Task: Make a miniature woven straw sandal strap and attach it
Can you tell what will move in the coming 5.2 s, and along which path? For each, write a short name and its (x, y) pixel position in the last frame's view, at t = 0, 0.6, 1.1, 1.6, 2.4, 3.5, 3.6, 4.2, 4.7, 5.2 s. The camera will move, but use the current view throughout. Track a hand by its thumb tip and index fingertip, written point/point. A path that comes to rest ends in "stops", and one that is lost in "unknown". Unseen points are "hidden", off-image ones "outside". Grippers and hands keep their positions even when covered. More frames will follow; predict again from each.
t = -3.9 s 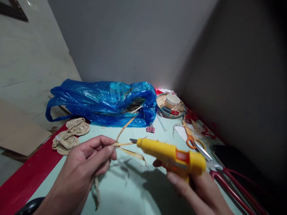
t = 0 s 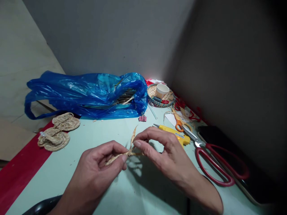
braided straw strap: (117, 158) (117, 160) (124, 155) (99, 177) (112, 155) (123, 162) (124, 161) (120, 158) (123, 160) (132, 153)
left hand: (131, 154)/(129, 161) (131, 155)/(130, 163) (129, 157)/(124, 167) (126, 149)/(123, 160) (130, 154)/(124, 160) (125, 152)/(118, 172) (125, 151)/(116, 173) (119, 149)/(107, 167) (124, 151)/(113, 166) (136, 143)/(119, 157)
right hand: (135, 142)/(135, 149) (131, 152)/(133, 149) (133, 150)/(132, 157) (136, 165)/(134, 171) (136, 155)/(132, 144) (126, 166)/(126, 187) (127, 169)/(118, 186) (147, 134)/(150, 153) (140, 143)/(135, 153) (149, 135)/(172, 154)

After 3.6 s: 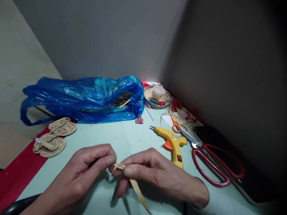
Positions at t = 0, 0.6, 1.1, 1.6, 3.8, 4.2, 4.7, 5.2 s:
braided straw strap: (117, 165) (115, 162) (118, 164) (126, 156) (131, 108) (133, 105) (134, 106) (131, 105)
left hand: (118, 155)/(110, 177) (114, 153)/(101, 171) (118, 155)/(108, 170) (129, 146)/(113, 161) (119, 71)/(111, 82) (126, 76)/(126, 81) (129, 69)/(125, 83) (122, 71)/(118, 82)
right hand: (120, 173)/(111, 191) (141, 137)/(144, 156) (134, 146)/(129, 157) (142, 138)/(165, 156) (145, 126)/(143, 151) (146, 121)/(137, 143) (146, 128)/(134, 150) (145, 129)/(143, 149)

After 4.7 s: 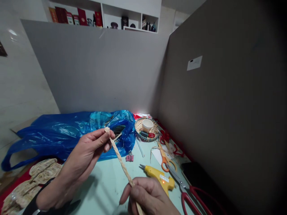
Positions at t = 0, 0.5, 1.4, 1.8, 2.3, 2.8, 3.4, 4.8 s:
braided straw strap: (120, 159) (118, 157) (133, 164) (138, 170) (142, 173) (143, 169) (116, 158) (107, 185)
left hand: (116, 132)/(115, 136) (112, 130)/(109, 132) (133, 162)/(136, 171) (143, 169)/(136, 182) (149, 174)/(146, 187) (146, 168)/(144, 181) (122, 162)/(117, 163) (128, 165)/(126, 165)
right hand: (128, 185)/(119, 207) (127, 185)/(127, 206) (156, 156)/(145, 181) (138, 178)/(136, 164) (145, 167)/(150, 176) (148, 161)/(149, 169) (132, 181)/(135, 197) (136, 192)/(144, 208)

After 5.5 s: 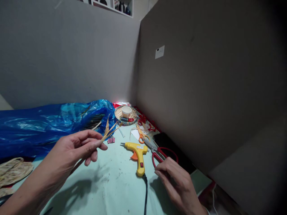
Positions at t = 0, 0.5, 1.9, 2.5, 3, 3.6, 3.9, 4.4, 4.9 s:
braided straw strap: (85, 157) (82, 157) (95, 140) (91, 167) (90, 174) (91, 176) (99, 184) (77, 176) (69, 174)
large red-handled scissors: (158, 154) (157, 154) (117, 156) (111, 179) (111, 187) (112, 187) (119, 197) (126, 176) (113, 170)
loose straw end trimmings: hidden hidden hidden hidden hidden hidden (110, 169) (95, 162) (95, 162)
left hand: (108, 139)/(104, 140) (107, 140)/(103, 142) (98, 139)/(99, 143) (94, 165)/(93, 174) (93, 173)/(94, 175) (95, 173)/(95, 178) (103, 182)/(102, 187) (82, 170)/(81, 175) (78, 164)/(79, 168)
right hand: (160, 170)/(159, 176) (165, 159)/(162, 156) (99, 174)/(110, 157) (94, 202)/(106, 182) (94, 205)/(106, 194) (100, 194)/(107, 194) (108, 203)/(119, 212) (127, 182)/(129, 180) (119, 160)/(118, 164)

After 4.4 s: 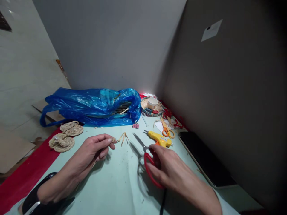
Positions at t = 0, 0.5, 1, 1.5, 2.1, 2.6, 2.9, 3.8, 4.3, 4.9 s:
braided straw strap: (112, 142) (106, 139) (108, 136) (122, 156) (114, 160) (138, 127) (146, 124) (164, 113) (155, 117) (145, 120)
large red-handled scissors: (149, 156) (137, 149) stops
miniature woven straw sandal: (72, 128) (72, 128) (72, 128) (72, 128) (72, 128) (73, 131) (81, 120) (140, 131) (135, 151) (128, 161)
loose straw end trimmings: (124, 138) (124, 138) (112, 165) hidden hidden hidden hidden hidden hidden hidden
left hand: (116, 139)/(114, 143) (113, 134)/(113, 138) (110, 133)/(110, 130) (123, 153)/(122, 150) (76, 135)/(79, 132) (78, 121)/(78, 120) (81, 111)/(82, 110) (139, 137)/(135, 134) (120, 135)/(120, 132) (139, 143)/(142, 143)
right hand: (150, 163)/(151, 162) (142, 143)/(141, 147) (123, 162)/(123, 167) (139, 172)/(130, 170) (136, 150)/(127, 150) (132, 141)/(131, 146) (134, 138)/(135, 144) (149, 121)/(146, 122) (144, 125)/(142, 128) (134, 134)/(134, 137)

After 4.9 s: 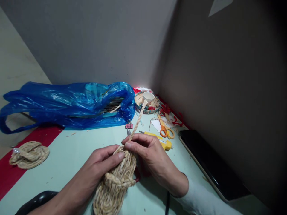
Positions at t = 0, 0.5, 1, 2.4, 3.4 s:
braided straw strap: (138, 122) (135, 126) (133, 142) (112, 171) (117, 173)
miniature woven straw sandal: (115, 182) (114, 185) (112, 185) (106, 172) (112, 173)
left hand: (130, 154)/(135, 152) (130, 156)/(130, 166) (128, 157)/(129, 159) (117, 145)/(114, 152) (124, 149)/(126, 152)
right hand: (123, 144)/(124, 147) (124, 143)/(124, 146) (124, 150)/(118, 155) (102, 197)/(104, 168) (131, 152)/(126, 145)

